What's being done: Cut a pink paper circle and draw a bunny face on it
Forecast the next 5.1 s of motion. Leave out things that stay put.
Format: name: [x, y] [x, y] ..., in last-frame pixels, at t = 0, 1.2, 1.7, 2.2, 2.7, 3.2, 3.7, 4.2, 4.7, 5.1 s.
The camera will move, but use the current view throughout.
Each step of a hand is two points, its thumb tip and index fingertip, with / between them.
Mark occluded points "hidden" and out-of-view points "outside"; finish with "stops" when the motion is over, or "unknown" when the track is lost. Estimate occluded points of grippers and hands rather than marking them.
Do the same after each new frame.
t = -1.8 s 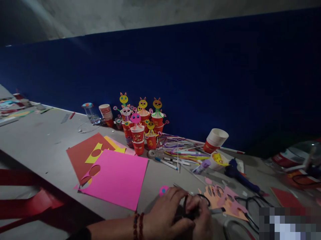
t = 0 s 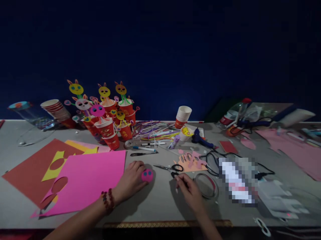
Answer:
white marker: [154, 143] [147, 137] [142, 155] [162, 178] [210, 179] [162, 176] [159, 175] stops
pink paper circle with blue eyes: [147, 175] [146, 176] [146, 177] [146, 177] [146, 177] [143, 177] [142, 172] stops
left hand: [146, 180]/[148, 170] [146, 179]/[148, 169] [138, 170]/[139, 159] [146, 184]/[150, 182] [131, 183]/[126, 195] [141, 189]/[144, 187] [140, 191]/[145, 187] [140, 190]/[144, 188] stops
right hand: [177, 177]/[177, 184] [150, 140]/[148, 139] [145, 153]/[146, 157] [157, 173]/[160, 179] [194, 169]/[197, 174] [154, 175]/[154, 176] [152, 175]/[153, 179] stops

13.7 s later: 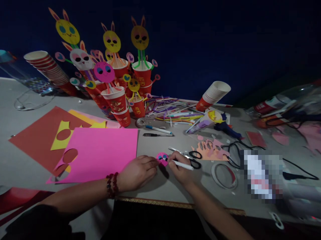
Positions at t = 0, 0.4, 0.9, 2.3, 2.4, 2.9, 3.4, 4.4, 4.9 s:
white marker: [181, 164] [180, 164] [179, 165] [179, 164] [180, 164] [188, 163] [184, 167] stops
right hand: [170, 159]/[171, 165] [170, 159]/[171, 165] [170, 160]/[170, 165] [170, 159]/[171, 165] [171, 159]/[171, 165] [179, 160]/[179, 164] [174, 161]/[174, 166] stops

